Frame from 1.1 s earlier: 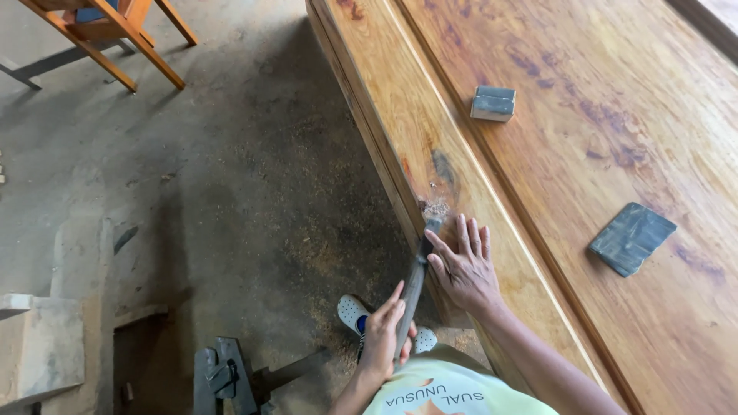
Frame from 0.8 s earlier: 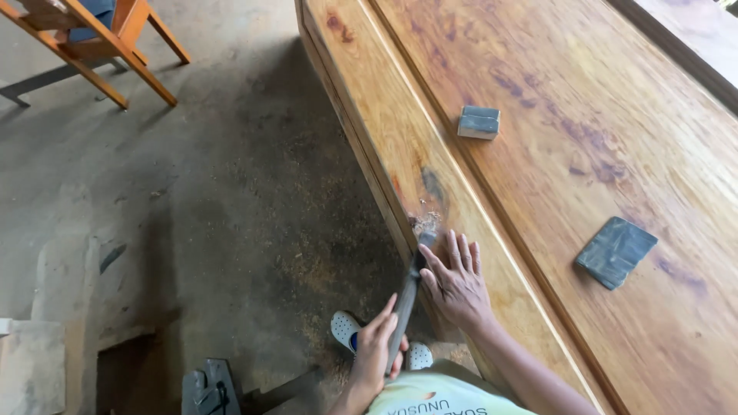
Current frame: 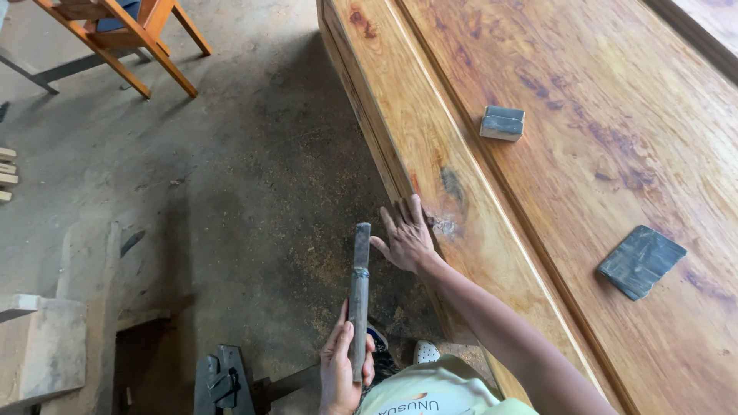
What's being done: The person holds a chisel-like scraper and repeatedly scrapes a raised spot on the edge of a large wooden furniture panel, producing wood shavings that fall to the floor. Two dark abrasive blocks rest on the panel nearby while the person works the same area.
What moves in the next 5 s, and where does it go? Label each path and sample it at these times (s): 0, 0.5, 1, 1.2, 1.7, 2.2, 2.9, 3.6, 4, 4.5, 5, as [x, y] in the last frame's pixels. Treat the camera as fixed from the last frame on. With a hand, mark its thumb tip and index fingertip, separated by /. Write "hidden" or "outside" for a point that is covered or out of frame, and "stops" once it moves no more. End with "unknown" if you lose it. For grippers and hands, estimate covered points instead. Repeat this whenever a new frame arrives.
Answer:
chisel-like scraper with long gray handle: [360, 300] [385, 300] [396, 301] [400, 301] [409, 300] [415, 298] stops
left hand: [348, 326]/[349, 300] [371, 323]/[373, 296] [381, 323]/[383, 297] [384, 322]/[386, 297] [394, 318]/[397, 292] [402, 315]/[402, 290] stops
right hand: [370, 240]/[382, 207] [435, 269]/[442, 222] [434, 260]/[445, 221] [442, 284]/[447, 240] [445, 247]/[459, 214] [432, 254]/[474, 215] stops

